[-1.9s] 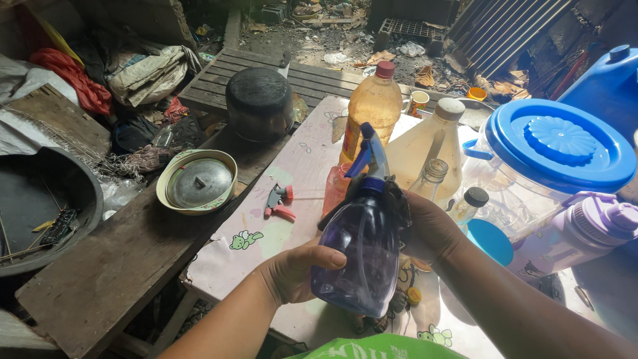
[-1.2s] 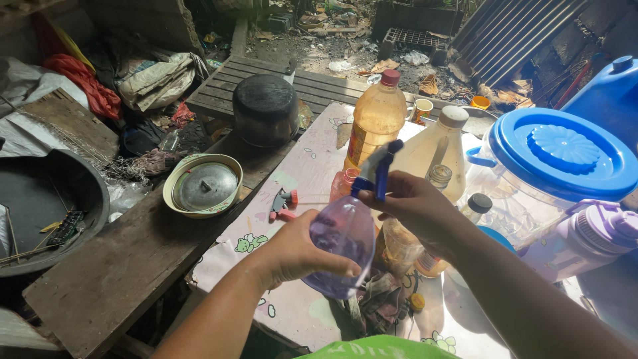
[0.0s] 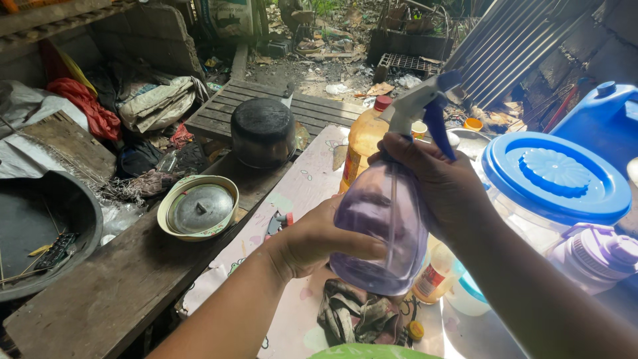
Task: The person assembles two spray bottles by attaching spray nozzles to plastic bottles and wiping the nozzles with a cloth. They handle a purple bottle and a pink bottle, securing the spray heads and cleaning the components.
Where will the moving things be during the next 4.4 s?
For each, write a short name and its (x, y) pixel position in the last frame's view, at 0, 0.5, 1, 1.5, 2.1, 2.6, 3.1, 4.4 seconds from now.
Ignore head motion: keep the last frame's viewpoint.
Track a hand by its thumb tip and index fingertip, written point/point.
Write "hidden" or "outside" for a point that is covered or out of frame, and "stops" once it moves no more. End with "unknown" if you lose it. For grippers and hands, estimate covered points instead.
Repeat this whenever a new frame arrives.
purple spray bottle with blue and white trigger head: (383, 217) (392, 169) (396, 165) (386, 167) (369, 190) (369, 185) (373, 179) (368, 175)
left hand: (374, 250)/(395, 205) (314, 150)/(425, 165) (357, 160)/(393, 177) (329, 158)/(413, 193) (315, 174)/(379, 195) (326, 175)/(395, 201) (316, 164)/(374, 181) (307, 157)/(366, 174)
right hand: (399, 139)/(385, 146) (432, 81)/(415, 91) (429, 74)/(418, 89) (479, 63)/(407, 66) (427, 119)/(407, 116) (432, 107)/(386, 115) (418, 97)/(399, 115) (451, 102)/(431, 97)

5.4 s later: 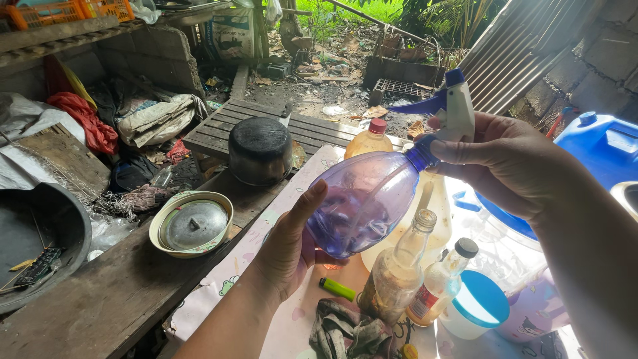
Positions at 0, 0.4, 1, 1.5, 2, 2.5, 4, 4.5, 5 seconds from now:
purple spray bottle with blue and white trigger head: (367, 197) (370, 199) (369, 206) (356, 215) (356, 210) (358, 206) (358, 199) (350, 203) (333, 210)
left hand: (316, 187)/(347, 199) (319, 188)/(348, 202) (323, 199)/(344, 207) (309, 187)/(348, 210) (306, 183)/(347, 208) (314, 187)/(337, 202) (314, 184)/(338, 191) (294, 175)/(346, 197) (282, 184)/(321, 198)
right hand: (443, 148)/(435, 135) (437, 152)/(432, 142) (446, 163)/(435, 160) (449, 172)/(429, 156) (447, 162)/(433, 160) (437, 162)/(432, 170) (435, 172)/(428, 145) (434, 161)/(413, 136) (391, 192)/(402, 178)

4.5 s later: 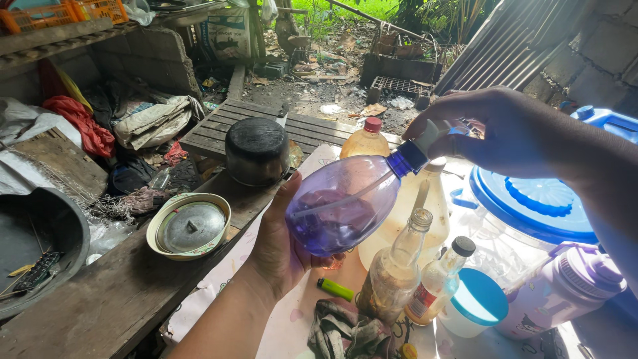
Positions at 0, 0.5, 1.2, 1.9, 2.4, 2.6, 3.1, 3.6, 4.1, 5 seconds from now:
purple spray bottle with blue and white trigger head: (347, 201) (330, 209) (326, 210) (325, 217) (319, 206) (320, 207) (321, 203) (332, 209) (321, 204) (329, 203)
left hand: (290, 174)/(344, 195) (278, 184)/(319, 197) (271, 183)/(313, 186) (263, 193)/(296, 192) (265, 189)/(297, 171) (267, 187)/(294, 173) (283, 187)/(293, 167) (266, 173)/(324, 202) (281, 186)/(304, 174) (283, 176)/(315, 178)
right hand: (432, 158)/(410, 133) (388, 190)/(400, 176) (374, 186)/(400, 196) (372, 194)/(392, 192) (380, 196)/(391, 198) (380, 198)/(390, 197) (390, 193)/(399, 200) (392, 206)/(398, 207) (392, 197)/(397, 211) (391, 203)/(398, 212)

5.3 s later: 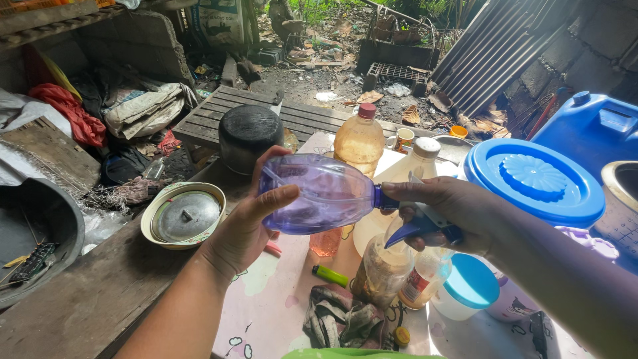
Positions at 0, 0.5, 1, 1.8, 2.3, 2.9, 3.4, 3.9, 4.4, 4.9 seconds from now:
purple spray bottle with blue and white trigger head: (321, 194) (322, 214) (330, 208) (294, 228) (329, 265) (362, 285) (383, 306) (382, 310) (371, 310) (340, 309)
left hand: (287, 189)/(292, 155) (298, 176)/(316, 188) (315, 180)/(316, 173) (255, 199)/(295, 209) (326, 255)/(349, 318) (308, 251)/(329, 315) (287, 245)/(307, 282) (282, 247)/(299, 274) (280, 243)/(282, 262) (285, 246)/(283, 253)
right hand: (391, 188)/(391, 210) (385, 227)/(383, 158) (407, 229)/(407, 229) (383, 194)/(361, 171) (396, 224)/(345, 167) (352, 218)/(344, 207) (360, 250)/(350, 241) (356, 252)/(349, 246) (344, 259)/(346, 232) (326, 261)/(322, 250)

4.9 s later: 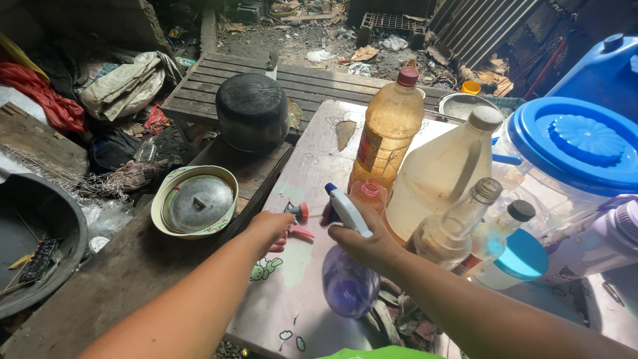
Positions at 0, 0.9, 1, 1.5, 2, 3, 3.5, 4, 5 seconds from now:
purple spray bottle with blue and white trigger head: (350, 273) (339, 286) (339, 280) (294, 190) stops
grey and pink spray nozzle with tube: (295, 215) (296, 227) (293, 222) (270, 190) (275, 152) (355, 223) (358, 231) (310, 196) (287, 166)
dark grey cloth rag: (399, 317) (399, 317) (399, 317) (399, 317) (381, 326) (404, 299) (401, 309) (395, 290) (399, 256)
left hand: (292, 222)/(289, 228) (301, 252)/(288, 217) (303, 250)/(290, 218) (290, 218)/(269, 178) (316, 174)/(269, 134) (374, 259)/(357, 204) (366, 266)/(366, 212) (327, 229)/(318, 170) (270, 151)/(275, 164)
right hand: (334, 231)/(329, 221) (316, 251)/(309, 224) (319, 248)/(312, 215) (351, 280)/(357, 222) (378, 303)/(383, 291) (404, 232)/(377, 228) (384, 249)/(367, 251) (408, 240)/(389, 238) (409, 190)/(392, 188)

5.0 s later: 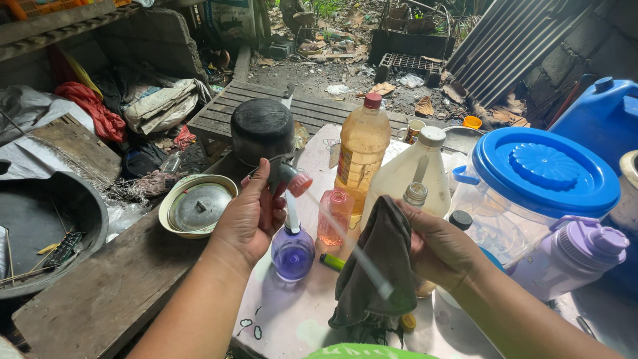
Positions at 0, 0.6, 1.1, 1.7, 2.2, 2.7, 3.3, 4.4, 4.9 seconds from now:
grey and pink spray nozzle with tube: (282, 177) (342, 213) (339, 232) (339, 219) (322, 214) (340, 225) (343, 204) (345, 210) (346, 214)
dark grey cloth rag: (377, 267) (356, 278) (355, 279) (352, 277) (354, 275) (364, 275) (355, 278) (365, 268) (361, 261)
left hand: (265, 161)/(271, 175) (355, 204)/(341, 206) (347, 205)/(334, 214) (330, 212)/(312, 230) (316, 198)/(320, 219) (321, 192)/(349, 227) (313, 179)/(343, 203) (324, 188)/(350, 214) (329, 188)/(349, 226)
right hand: (401, 203)/(386, 201) (362, 214)/(350, 200) (356, 224)/(345, 225) (362, 214)/(351, 230) (368, 216)/(351, 223) (367, 209)/(366, 207) (343, 230)/(343, 223) (367, 197)/(365, 195) (370, 196)/(365, 196)

